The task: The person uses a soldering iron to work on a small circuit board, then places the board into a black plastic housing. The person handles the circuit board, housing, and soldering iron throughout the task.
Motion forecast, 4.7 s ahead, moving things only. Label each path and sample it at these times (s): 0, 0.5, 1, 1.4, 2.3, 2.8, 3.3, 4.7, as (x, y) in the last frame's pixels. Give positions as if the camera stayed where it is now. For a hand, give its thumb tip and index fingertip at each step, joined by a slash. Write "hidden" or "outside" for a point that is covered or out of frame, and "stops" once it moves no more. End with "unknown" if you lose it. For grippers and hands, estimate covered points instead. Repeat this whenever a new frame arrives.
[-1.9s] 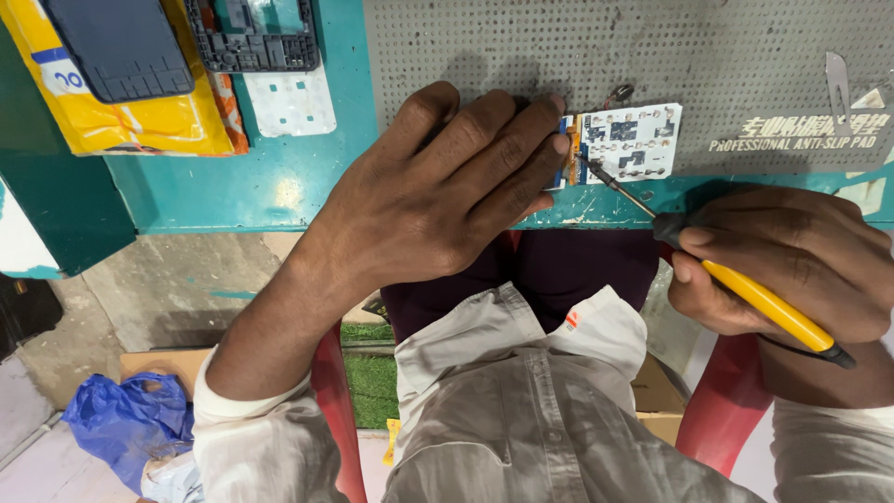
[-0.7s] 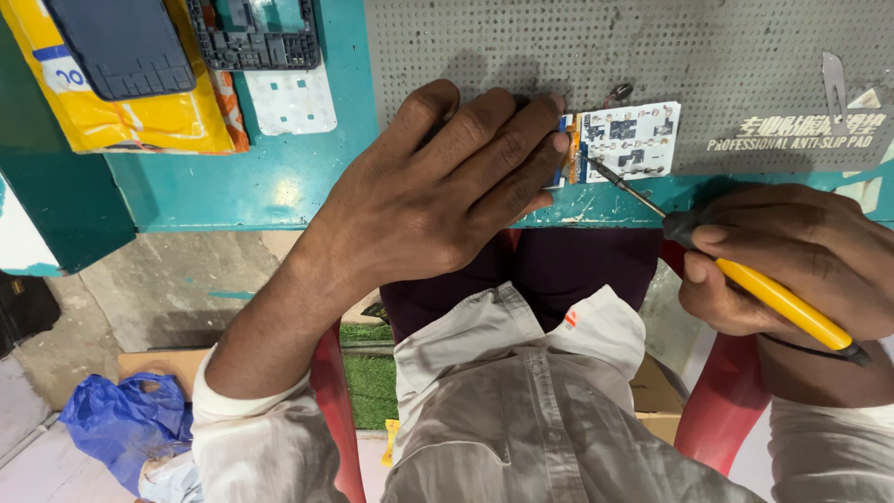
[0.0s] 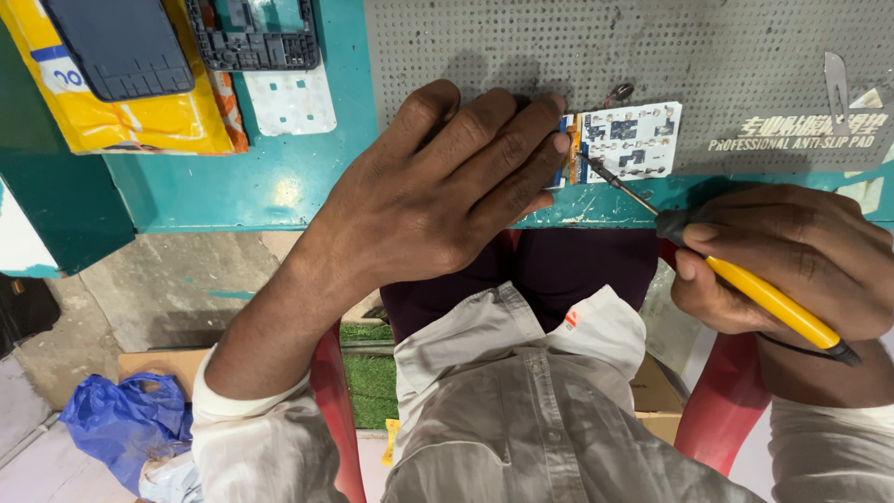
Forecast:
yellow-handled soldering iron: (714, 263) (719, 263) (709, 260) (713, 262) (714, 262) (742, 263) (725, 162) (710, 159)
right hand: (671, 237)/(697, 226) (680, 234)/(707, 228) (674, 236)/(704, 224) (680, 237)/(706, 224) (674, 236)/(703, 226) (705, 246)/(734, 223) (668, 227)/(685, 176) (659, 200)/(676, 175)

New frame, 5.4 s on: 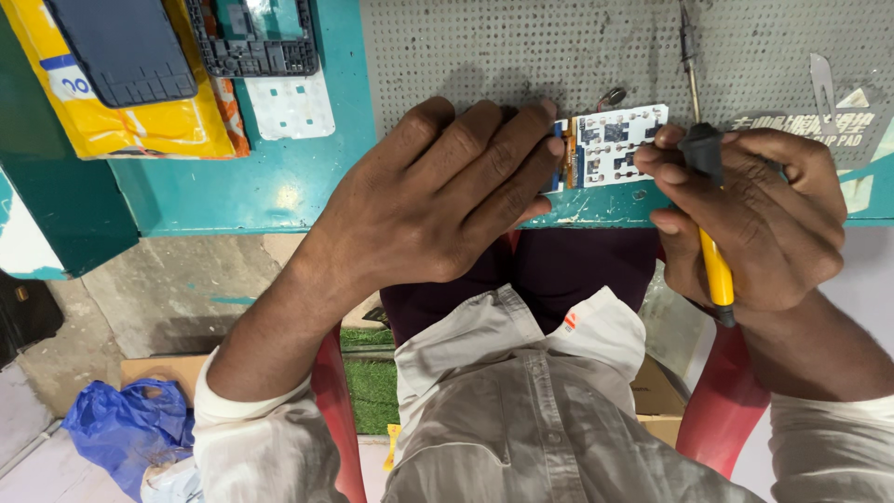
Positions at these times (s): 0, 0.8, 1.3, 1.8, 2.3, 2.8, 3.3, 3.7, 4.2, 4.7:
yellow-handled soldering iron: (704, 156) (703, 157) (713, 259) (714, 266) (710, 264) (716, 264) stops
right hand: (654, 197)/(672, 175) (658, 199)/(671, 170) (672, 265)/(706, 230) (677, 245)/(698, 226) (673, 238)/(694, 223) (680, 243)/(698, 227) stops

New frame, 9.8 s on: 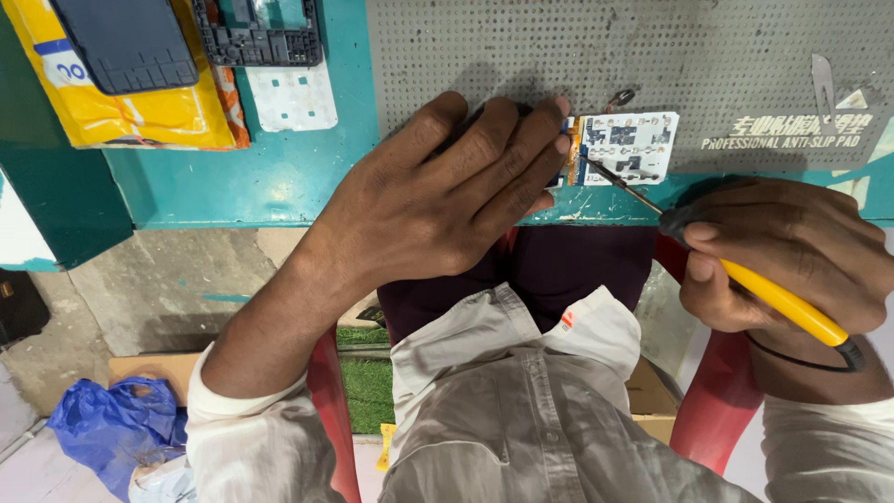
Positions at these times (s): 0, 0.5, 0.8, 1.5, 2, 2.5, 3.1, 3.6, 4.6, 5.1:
yellow-handled soldering iron: (724, 261) (718, 263) (720, 260) (725, 261) (726, 261) (773, 236) (775, 169) outside (707, 239) (692, 266)
small circuit board with attached screen: (585, 151) (584, 154) (585, 154) (590, 154) (587, 154) (591, 163) (582, 216) (693, 232) stops
left hand: (549, 189)/(558, 131) (547, 192)/(556, 134) (547, 191)/(554, 136) (549, 191)/(556, 135) (549, 190)/(556, 136) (540, 194)/(550, 144) (537, 229)/(533, 154) (571, 263)/(558, 238) (634, 325)/(636, 308) (633, 332)/(647, 317)
right hand: (687, 233)/(701, 222) (678, 236)/(695, 221) (681, 231)/(700, 219) (682, 233)/(702, 221) (682, 233)/(701, 221) (742, 240)/(776, 213) (735, 189)/(756, 193) (844, 202)/outside outside outside

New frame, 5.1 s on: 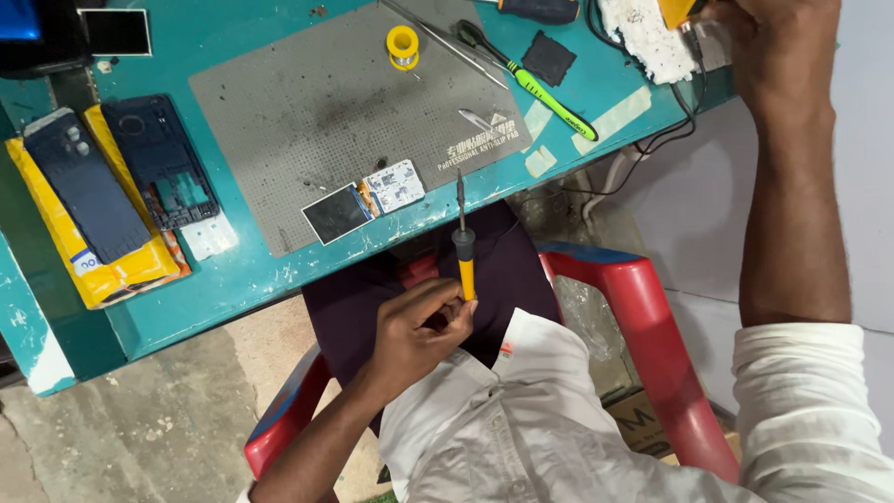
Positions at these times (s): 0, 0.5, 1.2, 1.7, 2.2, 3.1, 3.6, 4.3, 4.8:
yellow-handled soldering iron: (464, 246) (468, 249) (473, 249) (534, 227) (648, 178) (766, 30) (771, 25) (761, 4) outside
left hand: (472, 306)/(466, 289) (473, 307)/(466, 289) (474, 310)/(468, 293) (529, 300)/(525, 279) (624, 270)/(614, 247) (405, 297)/(392, 275) (395, 292)/(381, 273) stops

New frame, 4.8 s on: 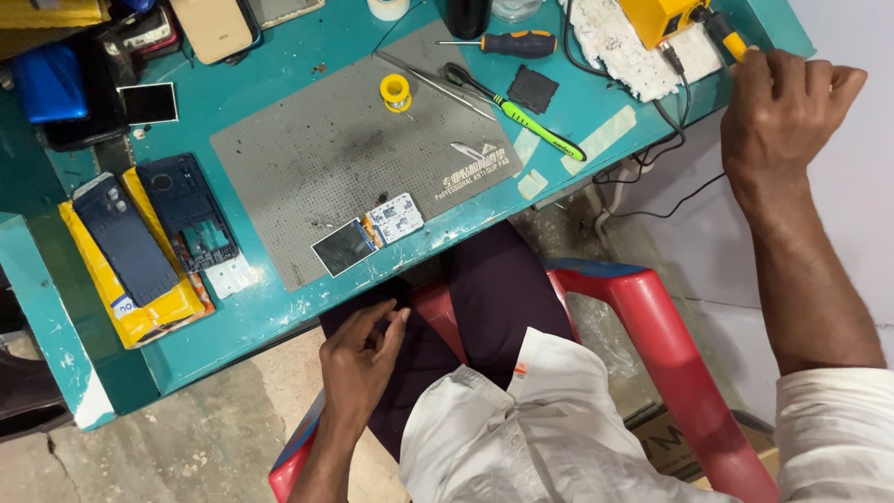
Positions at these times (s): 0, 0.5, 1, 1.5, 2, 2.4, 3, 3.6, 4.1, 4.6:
yellow-handled soldering iron: (718, 27) (704, 20) (707, 12) (694, 6) (700, 12) (712, 21) (699, 41) (690, 61) (684, 58) (670, 49)
left hand: (403, 316)/(390, 299) (403, 316)/(390, 299) (403, 317)/(389, 299) (399, 318)/(386, 301) (393, 316)/(386, 303) (392, 318)/(385, 306) (524, 268)/(524, 244) (619, 82)/(649, 31) (604, 89)/(644, 36) (536, 195)/(589, 139)
right hand: (755, 80)/(755, 71) (753, 71)/(740, 73) (745, 80)/(728, 69) (748, 89)/(734, 75) (739, 89)/(745, 98) (762, 94)/(760, 105) (728, 100)/(734, 103) (716, 122)/(721, 112) (709, 108)/(714, 100) (706, 104)/(700, 110)

